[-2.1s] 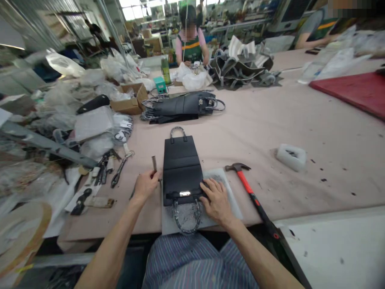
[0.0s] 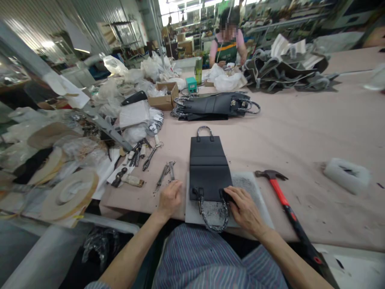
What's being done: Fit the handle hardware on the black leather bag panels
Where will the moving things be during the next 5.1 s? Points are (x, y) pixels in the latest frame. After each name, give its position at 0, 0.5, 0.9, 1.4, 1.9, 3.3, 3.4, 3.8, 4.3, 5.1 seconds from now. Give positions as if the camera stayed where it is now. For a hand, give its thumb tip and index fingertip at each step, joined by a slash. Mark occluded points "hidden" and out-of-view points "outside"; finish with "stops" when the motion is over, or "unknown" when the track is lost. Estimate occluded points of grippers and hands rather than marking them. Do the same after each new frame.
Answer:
claw hammer with red and black handle: (284, 202) (284, 202) (284, 202) (284, 202) (284, 202) (283, 206) (283, 208) (247, 189) (279, 182) (290, 209)
flat steel punch with white tape: (163, 175) (162, 173) (164, 168) (197, 183) (198, 185) (209, 183) (209, 183) (209, 184) (208, 181) (210, 194)
left hand: (177, 188)/(183, 182) (163, 182)/(158, 181) (174, 175)/(170, 175) (206, 187)/(205, 185) (206, 188)/(206, 186) (210, 190)/(212, 189) (209, 190)/(211, 189) (210, 189)/(212, 189) (210, 189)/(212, 189) (212, 194)/(214, 193)
right hand: (231, 202)/(223, 190) (232, 202)/(222, 190) (232, 201)/(223, 189) (233, 200)/(223, 189) (233, 200)/(224, 189) (273, 205)/(277, 206) (270, 198)/(274, 202) (251, 195)/(262, 205) (273, 190)/(280, 204) (217, 198)/(217, 182)

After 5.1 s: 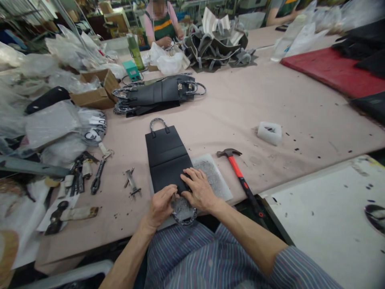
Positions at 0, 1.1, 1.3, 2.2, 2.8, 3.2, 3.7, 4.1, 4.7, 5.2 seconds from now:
claw hammer with red and black handle: (242, 179) (242, 179) (242, 179) (240, 180) (218, 165) (229, 172) (240, 175) stops
flat steel punch with white tape: (173, 195) (164, 186) (164, 188) (174, 181) (176, 181) (175, 178) (175, 182) (133, 171) (147, 175) (147, 175)
thin metal punch: (129, 178) (129, 178) (129, 178) (129, 178) (129, 178) (129, 178) (129, 178) (128, 177) (128, 176) (112, 190)
left hand: (176, 194)/(178, 191) (173, 186)/(174, 184) (174, 187)/(175, 184) (177, 186)/(179, 185) (177, 186)/(180, 186) (177, 186)/(179, 185) (178, 187)/(180, 186) (141, 172)/(140, 180) (126, 184)/(125, 188) (106, 197)/(109, 195)
right hand: (183, 193)/(179, 178) (184, 193)/(180, 177) (184, 193)/(181, 177) (236, 182)/(239, 182) (221, 178)/(231, 186) (227, 180)/(234, 186) (198, 185)/(194, 173) (189, 191)/(182, 181) stops

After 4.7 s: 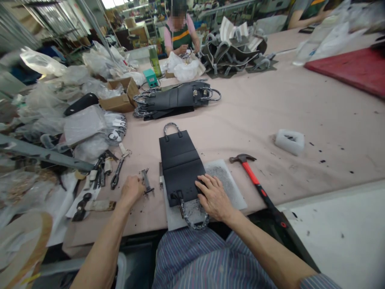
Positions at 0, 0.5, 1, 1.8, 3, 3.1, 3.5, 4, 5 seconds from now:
claw hammer with red and black handle: (256, 183) (256, 183) (256, 183) (256, 183) (256, 182) (256, 183) (240, 170) (228, 180) (248, 184)
thin metal punch: (143, 174) (129, 186) (134, 177) (182, 183) (186, 187) stops
left hand: (141, 182)/(140, 185) (124, 191)/(126, 190) (135, 175)/(134, 175) (184, 182)/(183, 182) (189, 187)/(190, 188) stops
right hand: (201, 195)/(195, 184) (201, 195)/(195, 183) (201, 195)/(195, 184) (201, 195)/(195, 183) (248, 183)/(249, 177) (251, 184)/(253, 181) (233, 180)/(238, 188) (226, 183)/(227, 191) (211, 186)/(208, 174)

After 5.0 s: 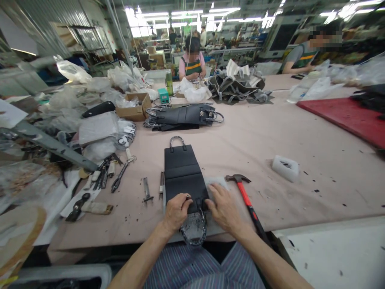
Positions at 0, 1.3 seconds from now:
left hand: (189, 199)/(191, 199) (156, 184)/(155, 184)
right hand: (211, 200)/(209, 188) (202, 212)/(199, 200)

